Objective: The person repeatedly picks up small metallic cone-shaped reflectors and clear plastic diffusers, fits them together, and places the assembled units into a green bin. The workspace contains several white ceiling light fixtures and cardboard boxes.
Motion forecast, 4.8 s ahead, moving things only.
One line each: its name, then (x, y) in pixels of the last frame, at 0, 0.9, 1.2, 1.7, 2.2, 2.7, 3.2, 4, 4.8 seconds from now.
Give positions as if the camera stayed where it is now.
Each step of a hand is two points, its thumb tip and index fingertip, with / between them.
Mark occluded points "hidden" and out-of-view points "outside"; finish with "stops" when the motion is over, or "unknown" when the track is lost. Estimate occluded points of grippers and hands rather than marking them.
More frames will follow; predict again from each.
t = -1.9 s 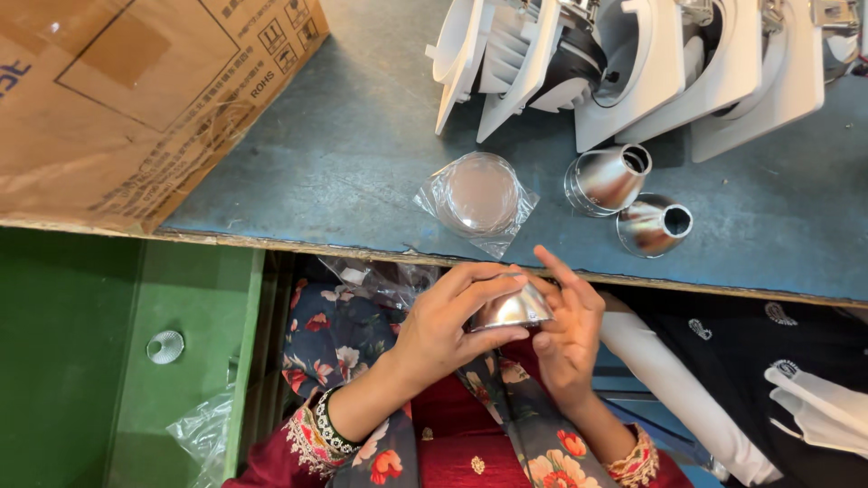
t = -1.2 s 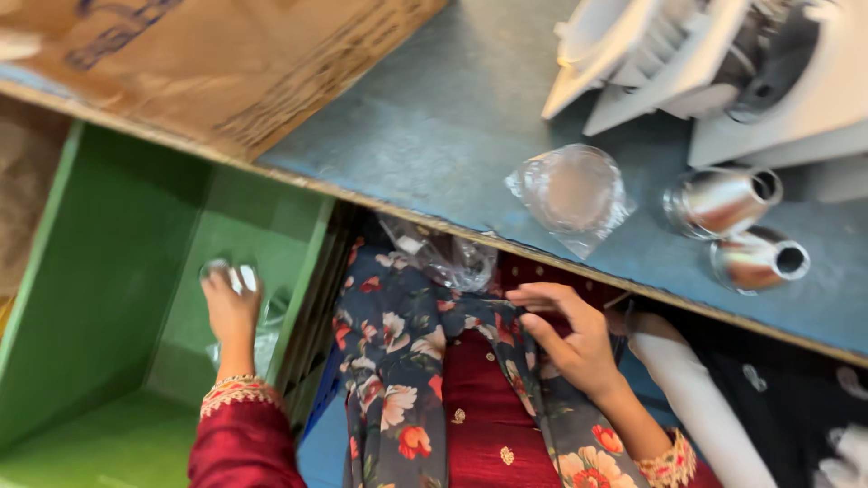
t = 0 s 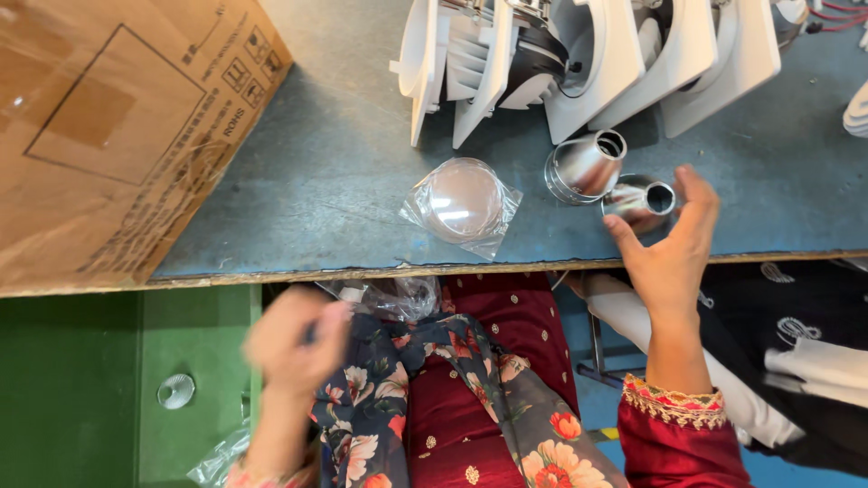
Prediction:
silver cone reflector: (637, 203) (596, 261) (616, 294) (592, 290) (549, 287) (540, 287) (540, 288) (534, 288) (532, 294)
clear plastic diffuser disc: hidden (504, 241) (521, 263) (519, 298) (515, 295) (517, 292) (518, 294) (513, 295) (531, 313)
left hand: (338, 303)/(326, 317) (514, 281)/(509, 195) (485, 272)/(492, 231) (517, 346)/(518, 265) (523, 345)/(524, 275) (528, 343)/(519, 272) (527, 342)/(521, 271) (523, 340)/(517, 268) (518, 325)/(503, 267)
right hand: (606, 216)/(679, 169) (655, 253)/(593, 218) (657, 263)/(580, 258) (630, 252)/(551, 262) (561, 322)/(560, 252) (552, 321)/(554, 255) (549, 323)/(554, 257) (544, 319)/(545, 256) (527, 320)/(539, 263)

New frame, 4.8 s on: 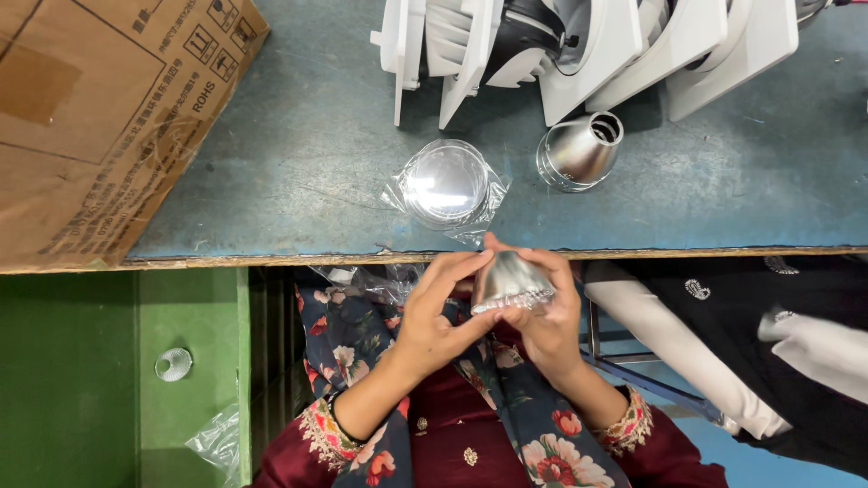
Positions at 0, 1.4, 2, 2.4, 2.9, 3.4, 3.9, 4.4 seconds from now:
silver cone reflector: (511, 285) (484, 275) (489, 283) (491, 284) (492, 289) (485, 297) (503, 309) (510, 309)
clear plastic diffuser disc: (513, 302) (462, 277) (470, 285) (472, 287) (473, 292) (478, 300) (504, 317) (508, 323)
left hand: (499, 314)/(485, 254) (479, 321)/(461, 235) (485, 329)/(482, 252) (484, 332)/(482, 253) (483, 335)/(478, 255) (490, 340)/(493, 282) (491, 327)/(486, 270) (496, 323)/(497, 277)
right hand: (508, 310)/(523, 251) (497, 297)/(495, 246) (500, 302)/(498, 250) (502, 302)/(498, 253) (500, 306)/(496, 256) (478, 341)/(495, 258) (506, 320)/(519, 276) (510, 326)/(522, 309)

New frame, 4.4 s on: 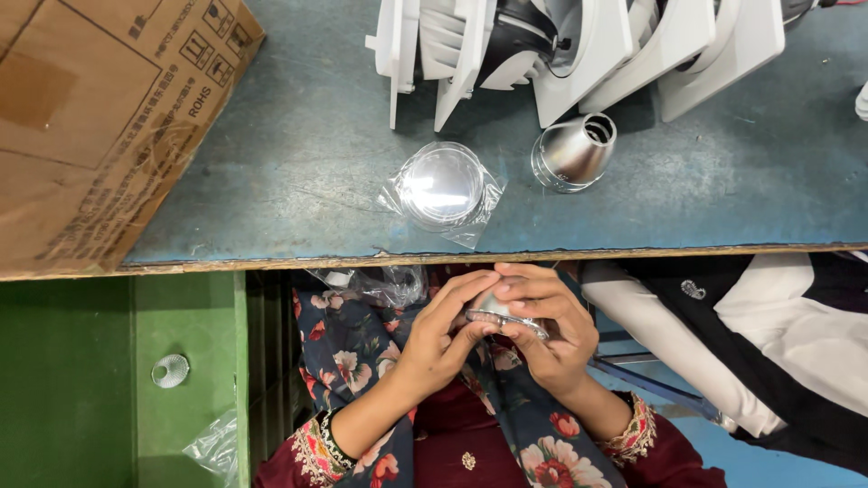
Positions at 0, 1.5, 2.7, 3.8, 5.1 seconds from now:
silver cone reflector: (505, 309) (209, 359) hidden hidden hidden
silver cone reflector: (576, 149) (576, 149) (576, 149) (619, 221) hidden
clear plastic diffuser disc: hidden hidden hidden (462, 199) (441, 296)
left hand: (491, 324)/(492, 277) (191, 388)/(207, 321) (157, 322)/(176, 343) (475, 246)/(471, 167) (447, 333)/(439, 252)
right hand: (504, 326)/(516, 309) (508, 321)/(511, 276) (614, 212)/(623, 204) (671, 257)/(631, 243) (621, 333)/(600, 292)

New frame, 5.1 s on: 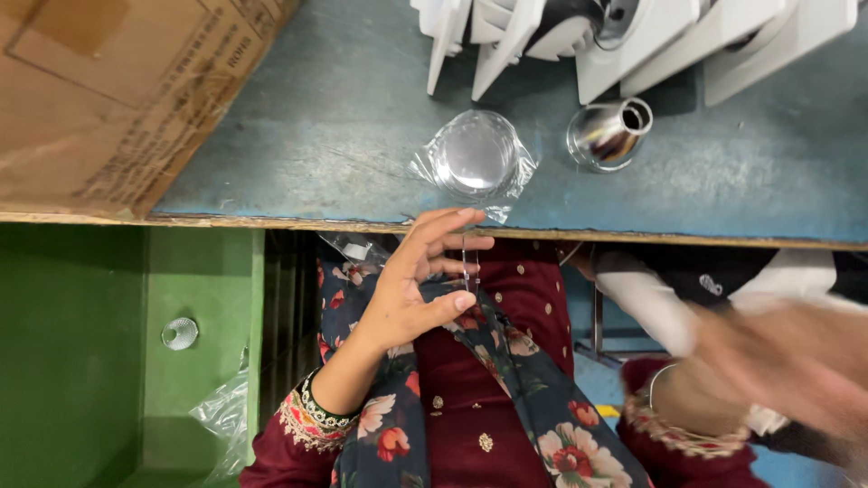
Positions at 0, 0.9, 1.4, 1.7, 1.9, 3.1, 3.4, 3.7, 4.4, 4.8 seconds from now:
silver cone reflector: hidden hidden (549, 251) (541, 262) (545, 264) (537, 272) (538, 276) (540, 275) (510, 281) (252, 328)
clear plastic diffuser disc: (467, 263) (461, 253) (487, 256) (511, 261) (516, 263) (532, 279) (533, 291) (535, 293) (515, 295) hidden
left hand: (470, 300)/(468, 217) (461, 288)/(459, 206) (495, 294)/(493, 210) (507, 305)/(510, 221) (510, 307)/(517, 228) (540, 315)/(513, 245) (520, 302)/(517, 248) (522, 299)/(516, 248) (508, 291)/(510, 255) (224, 309)/(272, 275)
right hand: (652, 311)/(630, 270) (663, 290)/(657, 271) (545, 290)/(557, 275) (543, 303)/(554, 286) (546, 304)/(556, 286) (535, 285)/(552, 226) (533, 301)/(548, 254) (549, 294)/(561, 272) (534, 299)/(541, 264) (473, 316)/(467, 258)

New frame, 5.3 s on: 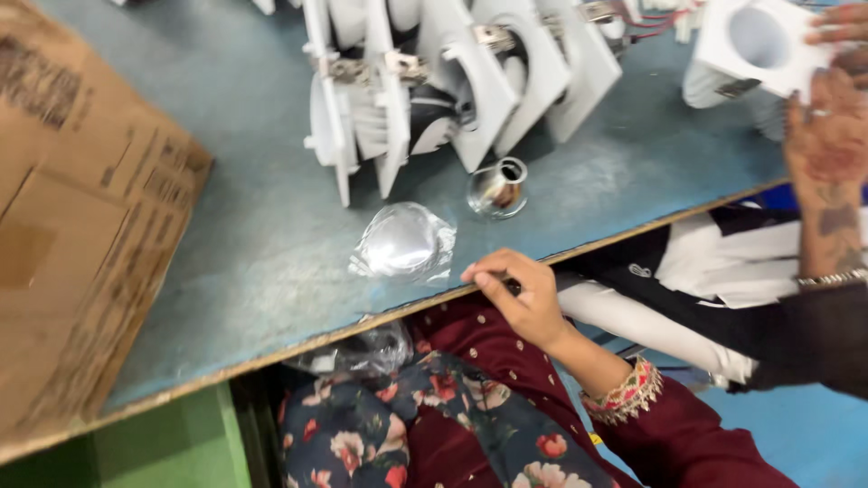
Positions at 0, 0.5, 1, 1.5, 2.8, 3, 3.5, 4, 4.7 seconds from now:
silver cone reflector: (226, 471) (215, 480) outside stops
silver cone reflector: (498, 187) (520, 194) (514, 205) (511, 199) (509, 232) (510, 234) (507, 232) (511, 228) (509, 252)
clear plastic diffuser disc: hidden hidden hidden hidden (382, 226) (401, 239) (409, 240) (412, 239) (449, 268)
right hand: (485, 275)/(480, 271) (522, 203)/(537, 181) (520, 213)/(534, 199) (524, 218)/(540, 197) (550, 228)/(525, 218) (551, 227)/(535, 232) (550, 225)/(534, 233) (554, 221)/(535, 231) (529, 271)/(530, 262)

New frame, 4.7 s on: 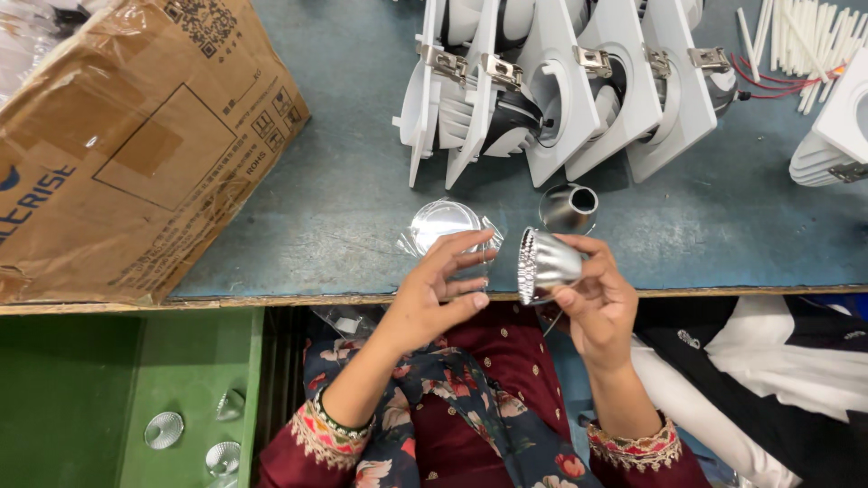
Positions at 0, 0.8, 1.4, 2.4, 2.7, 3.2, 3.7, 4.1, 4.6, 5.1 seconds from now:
silver cone reflector: (547, 266) (530, 311) (530, 315) (522, 316) (521, 316) (489, 293) (497, 298) (495, 307) (497, 304) (497, 317)
clear plastic diffuser disc: (486, 267) (502, 303) (505, 309) (497, 313) (497, 312) (486, 296) (497, 312) (491, 317) (493, 305) (484, 319)
left hand: (482, 298)/(488, 235) (492, 331)/(505, 268) (492, 338)/(510, 276) (487, 338)/(506, 276) (490, 343)/(505, 279) (494, 329)/(521, 297) (499, 334)/(475, 271) (489, 326)/(488, 274) (507, 342)/(509, 280) (491, 364)/(488, 292)
right hand: (562, 290)/(565, 282) (540, 342)/(560, 333) (540, 349)/(556, 337) (535, 349)/(553, 339) (532, 349)/(551, 340) (503, 324)/(516, 264) (505, 323)/(520, 285) (506, 328)/(510, 301) (509, 302)/(514, 280) (507, 342)/(502, 287)

